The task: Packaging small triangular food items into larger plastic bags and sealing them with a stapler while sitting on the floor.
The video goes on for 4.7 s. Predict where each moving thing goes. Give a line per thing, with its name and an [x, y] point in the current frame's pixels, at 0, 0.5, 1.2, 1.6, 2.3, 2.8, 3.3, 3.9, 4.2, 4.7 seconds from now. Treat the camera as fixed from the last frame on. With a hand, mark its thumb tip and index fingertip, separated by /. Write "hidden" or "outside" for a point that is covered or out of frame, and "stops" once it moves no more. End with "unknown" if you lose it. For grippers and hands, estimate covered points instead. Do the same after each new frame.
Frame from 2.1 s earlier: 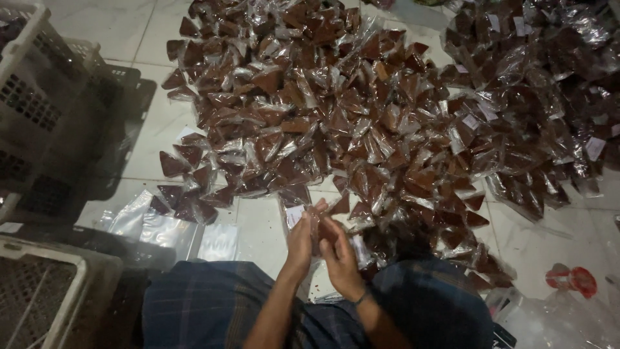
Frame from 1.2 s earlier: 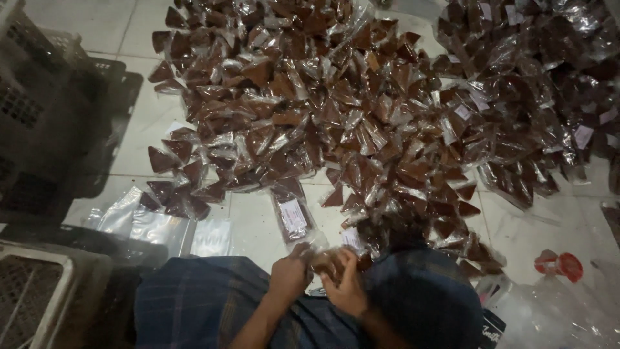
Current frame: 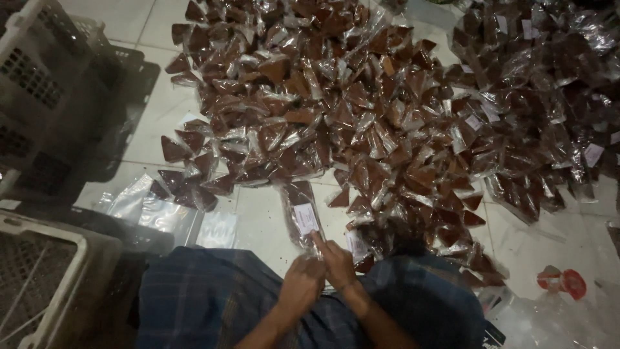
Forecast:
filled clear bag with white label: [303, 215] [302, 212] [329, 234] [330, 229] [323, 229] [327, 231] [322, 238] [324, 246] [326, 243] [324, 248]
left hand: [321, 275]/[325, 268] [319, 273]/[315, 264] [328, 205]/[325, 177] [322, 226]/[325, 201] [329, 249]/[326, 219] [328, 239]/[326, 225] [314, 233]/[315, 229] [315, 254]/[312, 244] [336, 245]/[326, 245] [330, 234]/[331, 224]
right hand: [315, 249]/[314, 230] [319, 248]/[310, 232] [325, 252]/[334, 227] [336, 242]/[347, 240] [341, 222]/[343, 219] [340, 209]/[338, 209] [345, 221]/[354, 222] [340, 234]/[340, 244] [338, 222]/[348, 220] [330, 224]/[338, 236]

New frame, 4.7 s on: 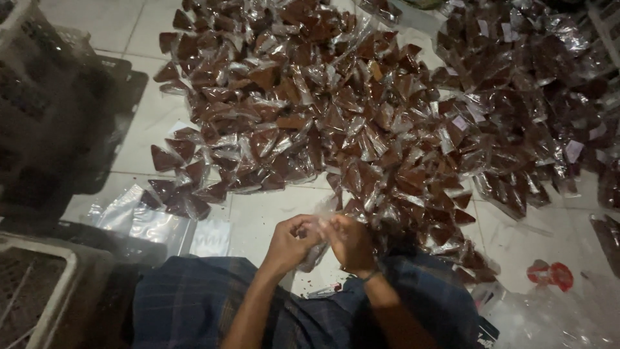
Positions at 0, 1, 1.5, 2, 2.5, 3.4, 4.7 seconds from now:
filled clear bag with white label: [316, 247] [322, 249] [316, 240] [315, 237] [328, 241] [315, 241] hidden
metal stapler: [325, 291] [325, 291] [325, 291] [328, 291] [360, 215] [362, 215] [336, 280]
left hand: [322, 234]/[322, 224] [324, 227]/[319, 215] [305, 222]/[310, 233] [305, 222]/[308, 229] [321, 227]/[323, 232] [305, 224]/[311, 227] [207, 239]/[199, 235]
right hand: [321, 224]/[329, 236] [332, 233]/[331, 231] [388, 219]/[389, 226] [340, 283]/[339, 271] [366, 216]/[356, 209] [351, 226]/[353, 231] [418, 212]/[397, 203]

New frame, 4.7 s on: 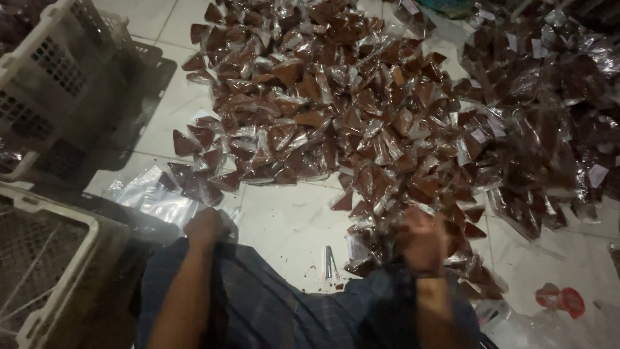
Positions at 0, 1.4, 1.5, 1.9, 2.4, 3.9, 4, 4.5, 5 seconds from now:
long clear plastic bag: [219, 219] [288, 230] [305, 227] [315, 226] [297, 221] [295, 219] [296, 215] [291, 215] [311, 223]
wrapped brown triangle: [343, 203] [343, 203] [343, 203] [343, 203] [343, 203] [336, 212] [337, 211] [327, 209] [326, 244]
left hand: [224, 227]/[216, 223] [289, 241]/[276, 222] [309, 265]/[290, 223] [252, 192]/[238, 188] [314, 257]/[311, 248] [296, 257]/[296, 246] [296, 255]/[296, 242] [300, 249]/[304, 223] [308, 250]/[314, 230]
right hand: [434, 222]/[413, 210] [290, 236]/[285, 234] [301, 253]/[291, 254] [351, 241]/[357, 218] [321, 246]/[320, 242] [339, 210]/[338, 208] [337, 209]/[334, 206] [324, 225]/[316, 212] [334, 255]/[337, 229]

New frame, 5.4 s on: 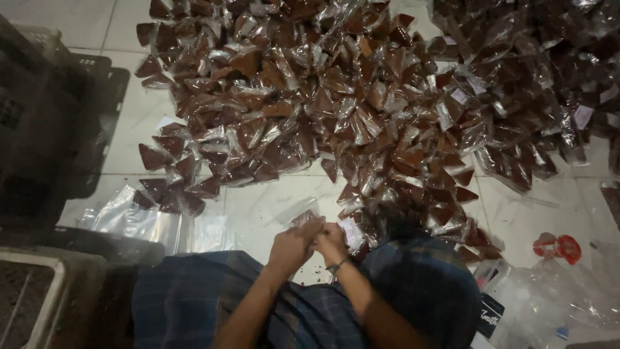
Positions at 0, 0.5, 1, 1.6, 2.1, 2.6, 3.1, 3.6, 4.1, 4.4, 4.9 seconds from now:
wrapped brown triangle: [347, 195] [347, 195] [327, 227] [297, 224] [291, 231] [297, 230] [304, 227] [341, 234] [312, 245] [308, 228] hidden
wrapped brown triangle: hidden hidden [347, 193] [347, 189] [329, 213] [305, 229] [310, 227] [347, 236] [318, 247] [313, 230] hidden
left hand: [301, 243]/[308, 223] [298, 242]/[308, 224] [327, 240]/[317, 213] [289, 226]/[288, 203] [273, 213]/[311, 207] [284, 216]/[309, 206] [291, 221]/[300, 203] [309, 238]/[280, 219] [302, 249]/[283, 228] [316, 248]/[302, 206] [315, 240]/[317, 221]
right hand: [310, 238]/[305, 213] [323, 235]/[312, 214] [340, 224]/[331, 218] [341, 196]/[342, 184] [332, 225]/[338, 208] [305, 248]/[309, 231] [319, 243]/[312, 224] [337, 248]/[334, 229] [314, 254]/[314, 239] [309, 238]/[310, 236] [311, 235]/[324, 212]

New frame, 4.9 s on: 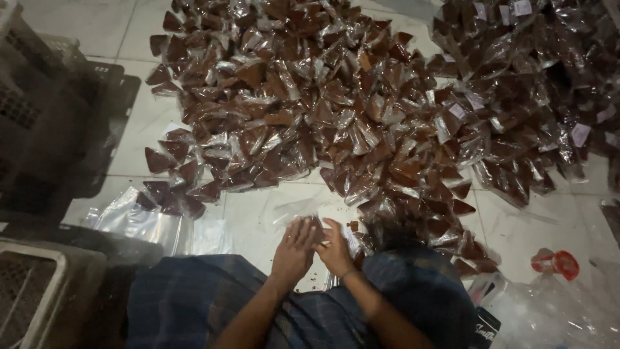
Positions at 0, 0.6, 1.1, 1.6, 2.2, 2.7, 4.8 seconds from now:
long clear plastic bag: [305, 227] [285, 217] [280, 208] [280, 208] [280, 208] [286, 217] [289, 205]
wrapped brown triangle: [345, 186] [347, 188] [304, 221] [295, 221] [319, 203] [326, 236] hidden
wrapped brown triangle: hidden hidden [340, 183] [338, 201] [326, 201] [333, 238] hidden
wrapped brown triangle: hidden hidden hidden [326, 176] [326, 176] [326, 176] [310, 231]
left hand: [314, 246]/[316, 228] [301, 232]/[297, 236] [308, 218]/[304, 212] [281, 214]/[283, 205] [307, 231]/[299, 209] [304, 249]/[298, 239] [297, 223]/[318, 212]
right hand: [311, 242]/[324, 219] [353, 210]/[346, 199] [321, 195]/[324, 176] [338, 213]/[339, 195] [320, 217]/[332, 190] [331, 251]/[334, 227] [372, 151]/[387, 146]

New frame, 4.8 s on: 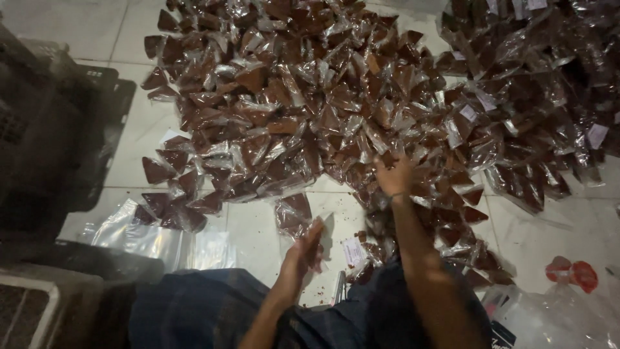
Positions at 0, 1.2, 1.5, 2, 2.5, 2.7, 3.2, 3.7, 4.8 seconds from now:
long clear plastic bag: [294, 215] [294, 215] [294, 215] [294, 215] [292, 227] [290, 225] [291, 227] [291, 227] [284, 223]
wrapped brown triangle: [313, 247] [305, 247] [319, 247] [327, 245] [324, 219] [331, 226] [314, 279] [299, 256] hidden
wrapped brown triangle: [387, 162] [313, 248] [326, 247] [333, 246] [326, 212] [332, 219] [322, 281] [303, 261] hidden
small white paper label: [354, 251] [354, 251] [354, 251] [354, 251] [354, 251] [354, 251] [354, 251] [354, 251] [315, 253]
left hand: [300, 241]/[321, 227] [288, 246]/[311, 245] [308, 261]/[301, 243] [321, 275]/[330, 266] [299, 270]/[298, 263] [294, 278]/[289, 248] [295, 280]/[270, 253] [289, 279]/[274, 251] [298, 267]/[297, 258]
right hand: [377, 161]/[392, 156] [311, 264]/[312, 236] [324, 263]/[325, 233] [344, 248]/[328, 234] [325, 230]/[332, 209] [334, 239]/[333, 221] [313, 297]/[318, 278] [301, 271]/[298, 258] [322, 262]/[312, 240]

